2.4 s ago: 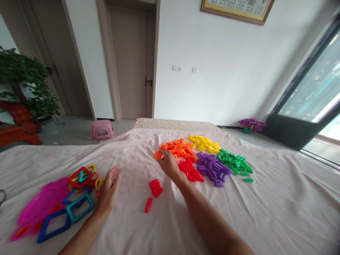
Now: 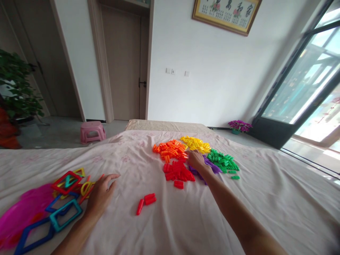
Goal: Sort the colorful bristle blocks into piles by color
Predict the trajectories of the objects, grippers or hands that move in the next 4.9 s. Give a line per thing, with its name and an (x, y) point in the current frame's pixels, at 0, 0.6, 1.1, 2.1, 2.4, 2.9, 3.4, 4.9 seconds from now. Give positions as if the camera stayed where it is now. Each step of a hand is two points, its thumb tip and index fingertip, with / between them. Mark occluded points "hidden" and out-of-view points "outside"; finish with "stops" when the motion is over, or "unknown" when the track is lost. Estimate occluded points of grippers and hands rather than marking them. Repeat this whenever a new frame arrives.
red bristle block pair: (150, 199) (150, 199) (150, 199) (149, 199) (162, 178) hidden hidden hidden
single red bristle block: (140, 207) (140, 207) (140, 207) (140, 207) (140, 207) (140, 207) (163, 179) hidden
left hand: (115, 181)/(118, 176) (115, 181)/(119, 176) (115, 181)/(119, 176) (115, 181)/(119, 177) (115, 181)/(119, 177) (115, 181)/(119, 177) (115, 182)/(119, 177) (83, 173)/(80, 176)
right hand: (190, 158)/(186, 154) (188, 157)/(185, 157) (186, 155)/(183, 155) (150, 207)/(147, 196) (163, 183)/(162, 180) (152, 196)/(147, 190) (162, 180)/(161, 180) (154, 191)/(150, 193)

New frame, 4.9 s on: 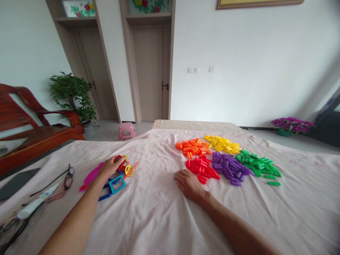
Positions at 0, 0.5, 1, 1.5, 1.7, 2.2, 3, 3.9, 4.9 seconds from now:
yellow square magnetic tile: (123, 159) (144, 162) (144, 171) (142, 170) (141, 169) (142, 167) (148, 164) (148, 168) (169, 152)
red square magnetic tile: hidden hidden (150, 165) (149, 167) (150, 167) (164, 161) stops
red square magnetic tile: (119, 161) (138, 179) (136, 187) (128, 185) (126, 184) (118, 181) stops
teal triangle magnetic tile: hidden (141, 177) hidden hidden hidden (120, 178) stops
yellow semicircle magnetic tile: (127, 169) hidden hidden hidden hidden hidden hidden hidden (154, 170)
green semicircle magnetic tile: hidden hidden (145, 183) (135, 182) stops
blue square magnetic tile: (105, 193) (105, 193) (103, 194) (83, 207) stops
left hand: (126, 158)/(124, 160) (142, 180)/(144, 171) (140, 185)/(141, 180) (126, 175)/(130, 171) (138, 175)/(139, 168) (144, 171)/(144, 168) (145, 166)/(149, 165) (148, 173)/(148, 161) (149, 176)/(149, 169)
right hand: (178, 180)/(175, 181) (178, 180)/(176, 182) (179, 180)/(177, 182) (166, 175)/(161, 169) (154, 176)/(150, 169) (164, 166)/(164, 166) (154, 165)/(152, 162) (154, 166)/(151, 169) (175, 159)/(171, 152)

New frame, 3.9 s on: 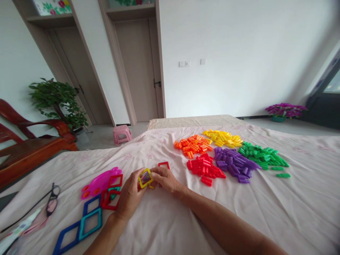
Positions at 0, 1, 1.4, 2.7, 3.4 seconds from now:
yellow square magnetic tile: (145, 178) (167, 154) stops
red square magnetic tile: (110, 200) (110, 200) (110, 200) (110, 200) (122, 192)
red rectangular magnetic tile: (115, 181) (115, 181) (115, 181) (116, 181) (126, 177)
teal triangle magnetic tile: (114, 194) (114, 194) (114, 194) (114, 194) (123, 189)
yellow semicircle magnetic tile: hidden (151, 179) (138, 178) stops
left hand: (145, 183)/(144, 169) (147, 186)/(146, 177) (139, 181)/(139, 182) (113, 185)/(112, 184) (125, 181)/(125, 180)
right hand: (151, 175)/(148, 178) (175, 162)/(170, 153) (170, 164)/(164, 162) (155, 181)/(150, 183) (148, 194)/(144, 178)

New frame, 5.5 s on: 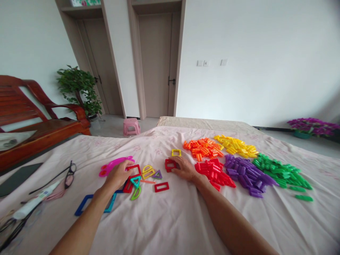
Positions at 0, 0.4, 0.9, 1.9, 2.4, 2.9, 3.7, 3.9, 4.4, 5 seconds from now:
red rectangular magnetic tile: (161, 186) (161, 186) (161, 186) (161, 186) (161, 186) (152, 179) (150, 178) (150, 178) (137, 171) (159, 179)
red rectangular magnetic tile: (133, 170) (133, 163) (149, 180) (150, 186) (150, 184) (145, 181) (138, 176) (140, 175) (133, 174) (151, 182)
teal triangle magnetic tile: (136, 181) (136, 175) (149, 183) (158, 183) (154, 181) (148, 176) (147, 173) (147, 173) (137, 170) (155, 177)
left hand: (133, 169)/(134, 163) (132, 160)/(132, 157) (152, 167)/(149, 161) (153, 175)/(156, 174) (152, 186)/(158, 178) (147, 178)/(155, 172) (140, 178)/(140, 171) (144, 178)/(143, 172) (137, 168)/(137, 165) (153, 173)/(152, 172)
right hand: (173, 171)/(168, 159) (171, 171)/(169, 157) (154, 173)/(152, 165) (172, 160)/(170, 157) (171, 172)/(168, 158) (170, 175)/(167, 160) (170, 170)/(169, 158) (171, 170)/(166, 162) (170, 170)/(164, 167) (154, 182)/(153, 177)

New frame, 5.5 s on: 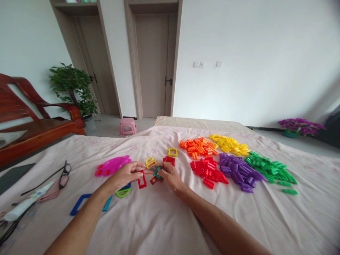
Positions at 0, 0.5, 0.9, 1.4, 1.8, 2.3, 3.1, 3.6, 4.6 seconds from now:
red rectangular magnetic tile: (156, 178) (157, 168) (155, 167) (150, 175) (154, 177) (153, 169) (153, 169) (157, 171) (158, 176)
red rectangular magnetic tile: (142, 180) (151, 189) (145, 187) (146, 183) (151, 173) (152, 167) (151, 168) (153, 169) hidden
teal triangle magnetic tile: (157, 172) (157, 171) (160, 167) (148, 181) stops
left hand: (145, 174)/(146, 168) (153, 183)/(155, 172) (149, 178)/(148, 177) (149, 174)/(148, 172) (151, 169)/(149, 168) (153, 169)/(150, 165) (154, 169)/(152, 167) (154, 170)/(152, 165) (155, 171)/(154, 167)
right hand: (158, 172)/(155, 168) (157, 170)/(157, 167) (160, 168)/(159, 164) (155, 171)/(149, 176) (154, 170)/(149, 171) (156, 171)/(153, 164) (156, 172)/(154, 165) (160, 165)/(157, 166) (157, 168)/(156, 172)

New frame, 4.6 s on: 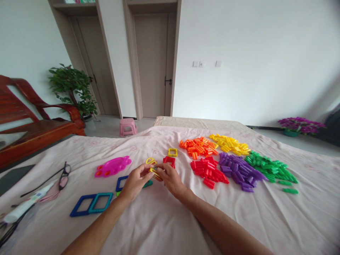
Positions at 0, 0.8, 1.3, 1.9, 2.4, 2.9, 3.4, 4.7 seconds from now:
red rectangular magnetic tile: hidden hidden hidden (145, 167) (154, 169) (153, 170) (156, 178) (159, 181)
yellow semicircle magnetic tile: (151, 161) (151, 161) (148, 166) hidden hidden hidden (154, 172) (157, 173)
thin orange stick: hidden (151, 174) hidden hidden hidden (149, 164) (148, 165) (152, 163)
left hand: (155, 172)/(154, 167) (145, 170)/(148, 165) (145, 172)/(147, 171) (141, 166)/(141, 168) (151, 167)/(151, 169) (150, 168)/(150, 171) (151, 173)/(151, 173) (144, 167)/(145, 168)
right hand: (157, 168)/(155, 172) (161, 178)/(160, 178) (161, 177)/(159, 178) (160, 175)/(156, 171) (158, 174)/(156, 175) (159, 171)/(158, 158) (158, 174)/(156, 177) (161, 186)/(159, 180)

